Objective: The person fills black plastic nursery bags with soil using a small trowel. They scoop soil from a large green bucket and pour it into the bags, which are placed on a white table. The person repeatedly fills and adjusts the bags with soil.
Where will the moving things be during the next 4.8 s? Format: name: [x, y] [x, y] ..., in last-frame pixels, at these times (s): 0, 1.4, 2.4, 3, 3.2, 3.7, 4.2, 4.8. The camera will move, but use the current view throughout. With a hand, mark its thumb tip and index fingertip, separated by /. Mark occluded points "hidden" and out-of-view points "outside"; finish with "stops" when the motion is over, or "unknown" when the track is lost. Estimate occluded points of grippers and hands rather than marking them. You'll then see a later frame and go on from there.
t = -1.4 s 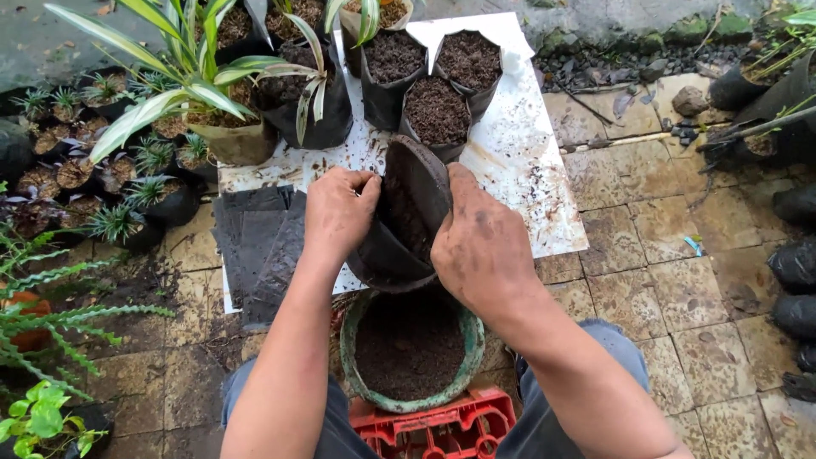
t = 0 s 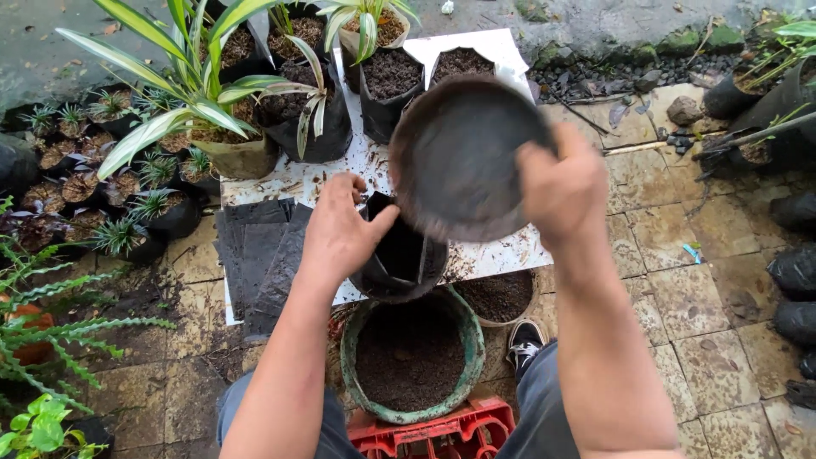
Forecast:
round brown shallow dish: [472, 158] [454, 123] [454, 123] [454, 123] [454, 123] [454, 123] [454, 123] [488, 138]
left hand: [390, 213]/[363, 191] [378, 237]/[347, 270] [363, 207]/[360, 206] [354, 205]/[350, 207] [380, 210]/[358, 185] [376, 199]/[369, 187] [376, 196]/[359, 176] [323, 213]/[340, 232]
right hand: [518, 151]/[517, 140] [429, 214]/[425, 201] [412, 287]/[411, 282] [439, 259]/[441, 266] [426, 286]/[423, 265] [421, 288]/[420, 272] [479, 162]/[502, 183] [532, 176]/[523, 174]

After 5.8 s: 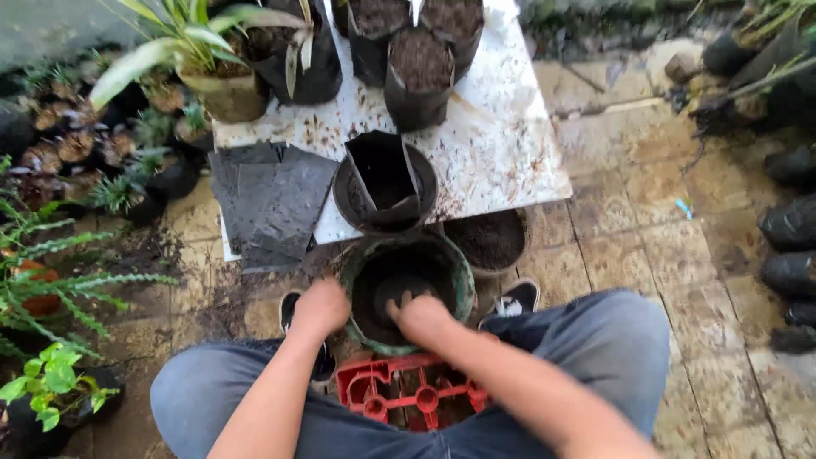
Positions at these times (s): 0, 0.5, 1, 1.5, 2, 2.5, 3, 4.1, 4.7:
round brown shallow dish: [402, 296] [392, 306] [399, 290] [399, 293] [424, 285] [452, 275] [468, 283] [423, 129] [410, 144]
left hand: [343, 299]/[328, 298] [343, 304]/[337, 308] [348, 304]/[339, 312] [350, 306]/[343, 314] [345, 301]/[338, 310] [347, 297]/[339, 311] [346, 290]/[341, 300] [351, 142]/[352, 146] [350, 145]/[357, 143]
right hand: [406, 312]/[393, 303] [413, 312]/[395, 308] [423, 292]/[411, 283] [426, 296]/[412, 287] [447, 290]/[437, 274] [471, 277]/[472, 257] [486, 280]/[487, 267] [453, 123]/[449, 101] [448, 139]/[436, 107]

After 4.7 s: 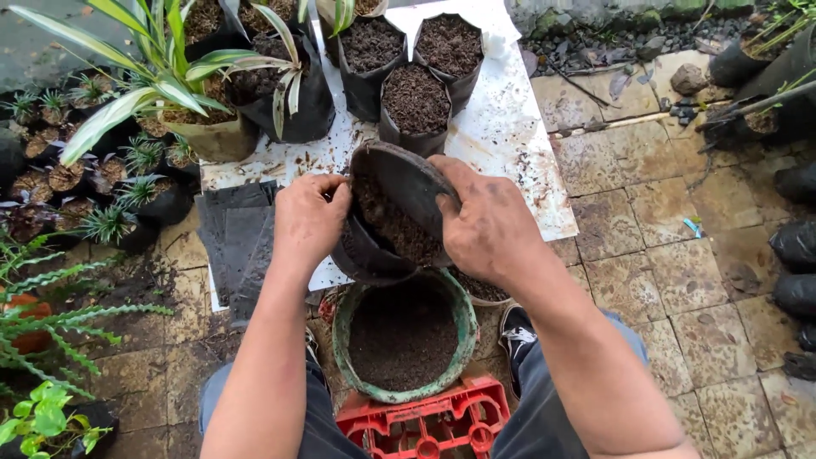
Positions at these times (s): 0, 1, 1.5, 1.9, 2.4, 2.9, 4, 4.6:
round brown shallow dish: [404, 201] [395, 200] [391, 196] [387, 193] [388, 195] [392, 193] [451, 89] [430, 108]
open black plastic nursery bag: [370, 242] [373, 238] [373, 237] [374, 237] [371, 239] [372, 235] [391, 230] [387, 230]
left hand: [340, 190]/[348, 186] [341, 187]/[347, 178] [345, 186]/[350, 176] [342, 187]/[348, 177] [343, 187]/[348, 176] [344, 189]/[350, 146] [383, 204]/[373, 197] [377, 212]/[307, 196]
right hand: [446, 198]/[432, 164] [437, 201]/[420, 161] [436, 205]/[416, 160] [431, 213]/[410, 162] [433, 213]/[413, 162] [436, 207]/[416, 160] [496, 104]/[468, 109] [390, 214]/[435, 214]

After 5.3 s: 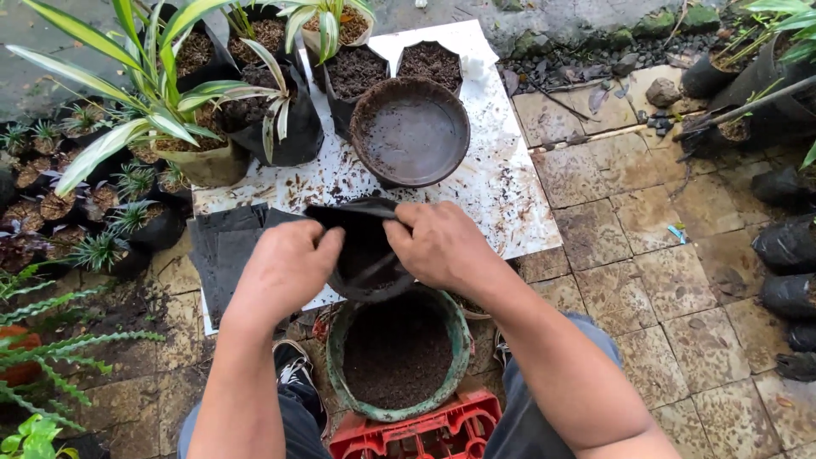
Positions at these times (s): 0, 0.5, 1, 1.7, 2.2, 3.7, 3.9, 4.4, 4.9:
left hand: [338, 235]/[317, 272] [335, 238]/[309, 272] [351, 258]/[348, 220] [327, 214]/[330, 216] [324, 218]/[325, 228] [339, 213]/[340, 212] [338, 214]/[340, 213] [342, 218]/[337, 212] [341, 220]/[339, 214]
right hand: [391, 236]/[405, 237] [394, 227]/[413, 234] [377, 295]/[380, 267] [384, 256]/[384, 262] [399, 260]/[395, 273] [386, 265]/[398, 278] [385, 261]/[397, 273] [389, 272]/[395, 261] [385, 266]/[394, 260]

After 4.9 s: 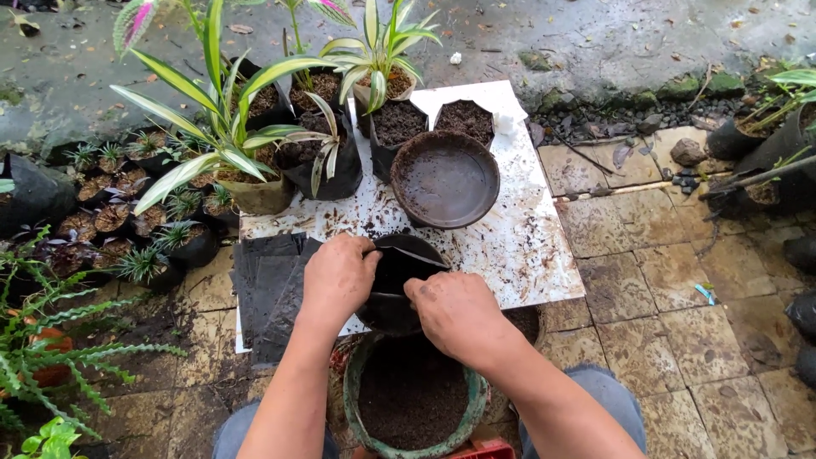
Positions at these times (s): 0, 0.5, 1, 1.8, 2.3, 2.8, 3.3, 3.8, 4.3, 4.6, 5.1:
left hand: [373, 253]/[372, 248] [388, 261]/[371, 239] [380, 257]/[379, 255] [367, 239]/[369, 241] [383, 261]/[371, 254] [373, 246]/[373, 246] [388, 255]/[382, 242] [397, 265]/[397, 274] [386, 270]/[402, 273] [428, 321]/[413, 315] [382, 254]/[386, 251]
right hand: [411, 299]/[420, 294] [414, 321]/[415, 292] [409, 306]/[416, 304] [422, 307]/[429, 322] [412, 316]/[415, 299] [415, 317]/[426, 317] [407, 317]/[418, 303] [413, 294]/[417, 288] [513, 196]/[547, 211] [477, 201]/[483, 225] [492, 206]/[489, 206]

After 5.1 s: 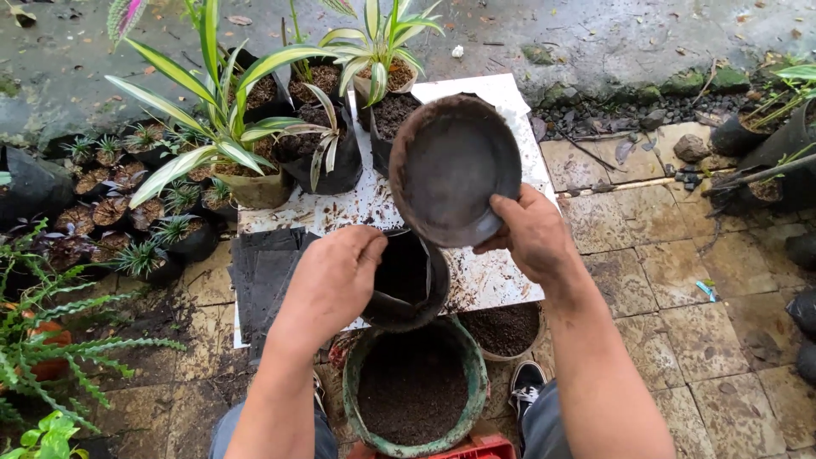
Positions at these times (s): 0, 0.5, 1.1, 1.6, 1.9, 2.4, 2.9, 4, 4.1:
round brown shallow dish: [455, 171] [472, 334] [406, 348] [407, 363] [408, 381] [399, 382] [399, 384] [450, 354] [453, 359]
open black plastic nursery bag: [400, 274] [389, 262] stops
left hand: [383, 243]/[388, 240] [339, 358]/[335, 366] [342, 367]/[332, 349] [345, 368]/[337, 352] [346, 367]/[338, 357] [343, 368]/[335, 356] [341, 369]/[335, 351] [353, 298]/[349, 296] [357, 266]/[349, 255]
right hand: [494, 197]/[492, 197] [523, 324]/[492, 309] [415, 361]/[406, 342] [406, 381]/[390, 364] [428, 382]/[420, 378] [419, 392]/[406, 380] [419, 397]/[404, 384] [469, 355]/[471, 336] [471, 358]/[472, 340]

